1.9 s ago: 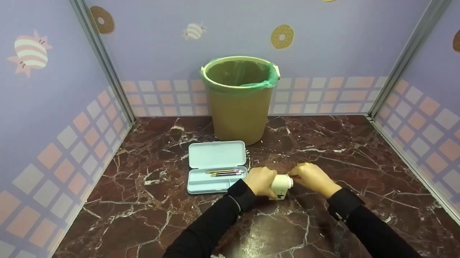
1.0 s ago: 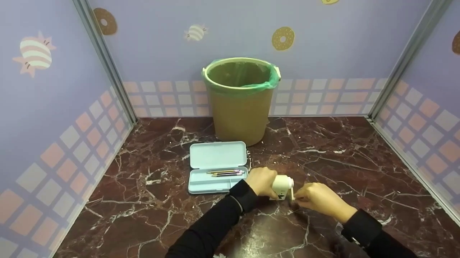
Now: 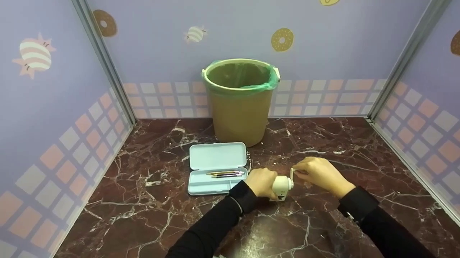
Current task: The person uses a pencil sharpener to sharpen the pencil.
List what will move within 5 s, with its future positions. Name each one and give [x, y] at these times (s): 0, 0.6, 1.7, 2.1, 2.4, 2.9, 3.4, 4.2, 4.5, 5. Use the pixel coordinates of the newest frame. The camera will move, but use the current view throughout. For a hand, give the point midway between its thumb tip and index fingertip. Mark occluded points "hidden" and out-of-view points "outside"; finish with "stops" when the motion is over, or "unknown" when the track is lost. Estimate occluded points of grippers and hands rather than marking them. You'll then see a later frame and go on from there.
right hand: [292, 168] [288, 171] [294, 198] [297, 186] [296, 179] [292, 168] [288, 175] [291, 193] [292, 197] [297, 189]

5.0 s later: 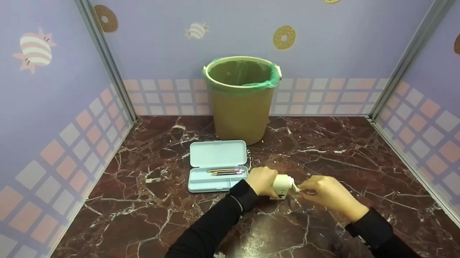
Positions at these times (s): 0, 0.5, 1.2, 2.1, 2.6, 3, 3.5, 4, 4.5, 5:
white hand-crank pencil sharpener: [282, 185] [282, 185] [282, 185] [282, 186] [284, 185] [290, 182] [292, 181] [290, 182] stops
left hand: [271, 186] [272, 186] [272, 186] [272, 186] [274, 185] [281, 183] [283, 182] [285, 178] [270, 176] [271, 176]
right hand: [297, 188] [293, 168] [289, 177] [289, 191] [290, 189] [294, 177] [288, 177] stops

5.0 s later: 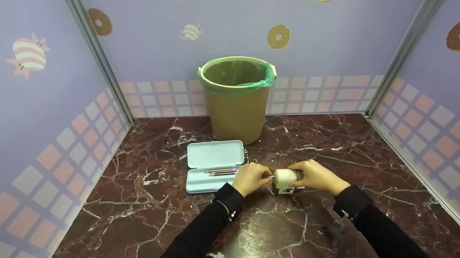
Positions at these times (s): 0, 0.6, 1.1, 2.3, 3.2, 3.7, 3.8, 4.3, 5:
green pencil: [267, 177] [267, 177] [267, 177] [266, 178] [265, 178] [241, 179] [241, 182] [253, 173] [264, 159]
left hand: [268, 175] [268, 176] [267, 176] [263, 177] [261, 177] [236, 180] [236, 180] [247, 173] [261, 163]

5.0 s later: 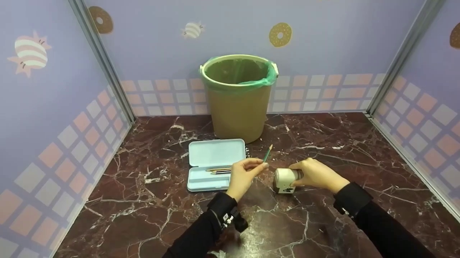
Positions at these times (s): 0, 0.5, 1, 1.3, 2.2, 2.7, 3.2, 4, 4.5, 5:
green pencil: [266, 157] [269, 157] [273, 156] [273, 156] [262, 168] [245, 169] [229, 168] [222, 169] stops
left hand: [263, 161] [267, 161] [269, 161] [271, 162] [246, 166] [204, 171] [196, 176] stops
right hand: [288, 176] [286, 172] [274, 157] [271, 157] [261, 168] [249, 169] [241, 168] [228, 171] stops

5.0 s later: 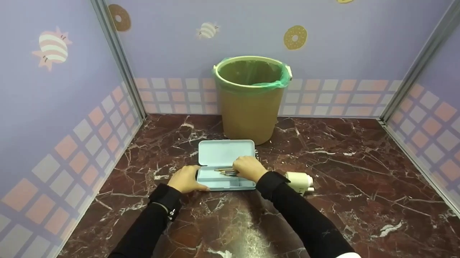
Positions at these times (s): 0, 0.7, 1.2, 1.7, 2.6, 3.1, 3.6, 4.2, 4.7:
white hand-crank pencil sharpener: [298, 182] [298, 182] [298, 182] [298, 182] [295, 181] [287, 172] [287, 172] [284, 177] [284, 184]
left hand: [205, 177] [205, 177] [209, 173] [247, 175] [269, 178] [276, 173] [276, 173] [270, 179] [272, 186]
right hand: [237, 171] [242, 168] [256, 165] [279, 169] [289, 175] [285, 166] [284, 165] [286, 171] [286, 177]

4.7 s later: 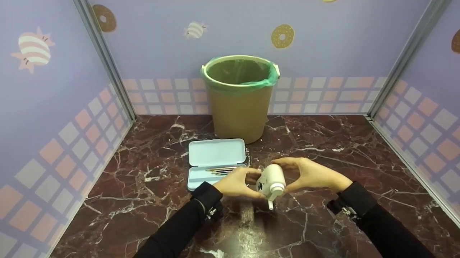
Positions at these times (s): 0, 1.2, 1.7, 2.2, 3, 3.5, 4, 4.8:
white hand-crank pencil sharpener: [271, 181] [270, 169] [269, 170] [268, 175] [265, 188] stops
left hand: [262, 184] [263, 174] [263, 172] [263, 178] [259, 191] stops
right hand: [276, 174] [271, 164] [268, 169] [269, 174] [265, 191] stops

